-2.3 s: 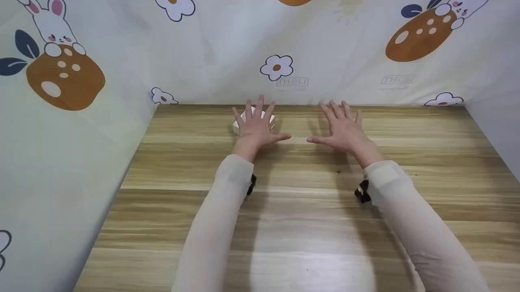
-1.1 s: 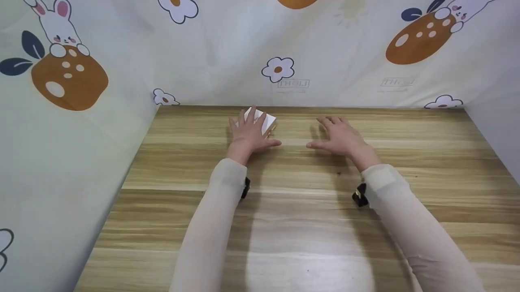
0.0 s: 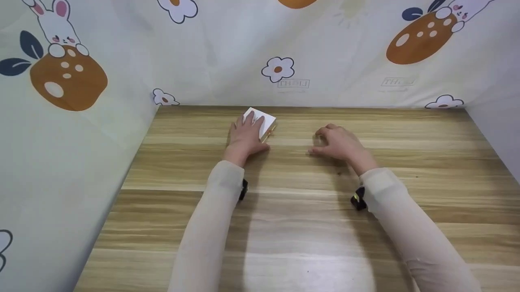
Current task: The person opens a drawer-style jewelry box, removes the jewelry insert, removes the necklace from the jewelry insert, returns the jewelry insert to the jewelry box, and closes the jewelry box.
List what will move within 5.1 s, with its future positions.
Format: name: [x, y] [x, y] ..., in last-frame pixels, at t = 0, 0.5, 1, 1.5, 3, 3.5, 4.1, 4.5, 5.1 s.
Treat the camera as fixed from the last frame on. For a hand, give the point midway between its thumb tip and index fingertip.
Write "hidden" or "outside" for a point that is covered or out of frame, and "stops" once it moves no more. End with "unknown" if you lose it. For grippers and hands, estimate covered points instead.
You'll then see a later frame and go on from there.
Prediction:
white jewelry box sleeve: [257, 124] [257, 127] [259, 131] [265, 137] [272, 151] [275, 156] stops
left hand: [263, 135] [260, 135] [261, 139] [265, 142] [270, 157] [273, 159] stops
right hand: [309, 145] [308, 145] [303, 145] [299, 146] [291, 156] [290, 161] stops

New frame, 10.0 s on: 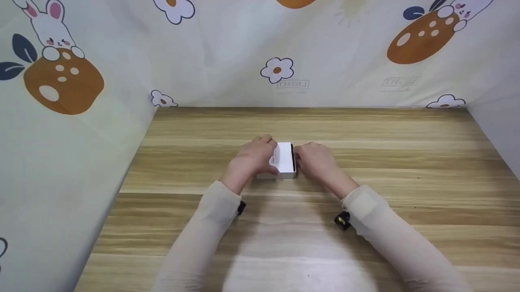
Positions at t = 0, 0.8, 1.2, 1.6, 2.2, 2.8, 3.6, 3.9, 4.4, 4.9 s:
right hand: [295, 160] [299, 161] [301, 161] [304, 162] [307, 162] [307, 163] [310, 163] stops

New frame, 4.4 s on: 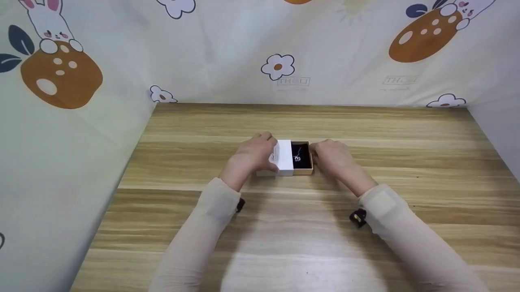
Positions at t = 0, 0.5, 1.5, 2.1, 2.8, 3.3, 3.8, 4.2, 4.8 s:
right hand: [311, 160] [314, 160] [317, 159] [319, 159] [322, 159] [323, 160] [323, 159] [322, 157] [320, 153]

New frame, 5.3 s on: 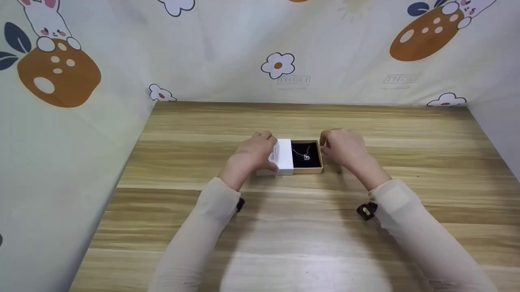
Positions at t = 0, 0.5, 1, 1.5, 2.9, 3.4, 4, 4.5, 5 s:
right hand: [320, 148] [314, 149] [310, 149] [306, 149] stops

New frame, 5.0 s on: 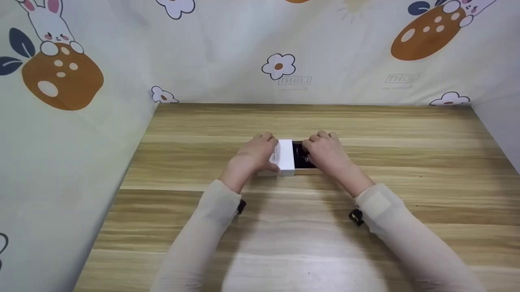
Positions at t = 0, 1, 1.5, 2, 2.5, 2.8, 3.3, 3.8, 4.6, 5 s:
black jewelry insert with necklace: [305, 156] [308, 154] [308, 154] [308, 153] [310, 149] [312, 144] [311, 140] [311, 136] [309, 124] [306, 117]
left hand: [274, 160] [274, 161] [274, 160] [274, 160] [274, 160] [274, 160] [274, 160] [275, 160] [284, 131] [287, 121]
right hand: [305, 153] [306, 145] [308, 143] [309, 141] [313, 137] [316, 133] [317, 129] [316, 123] [312, 110] [312, 102]

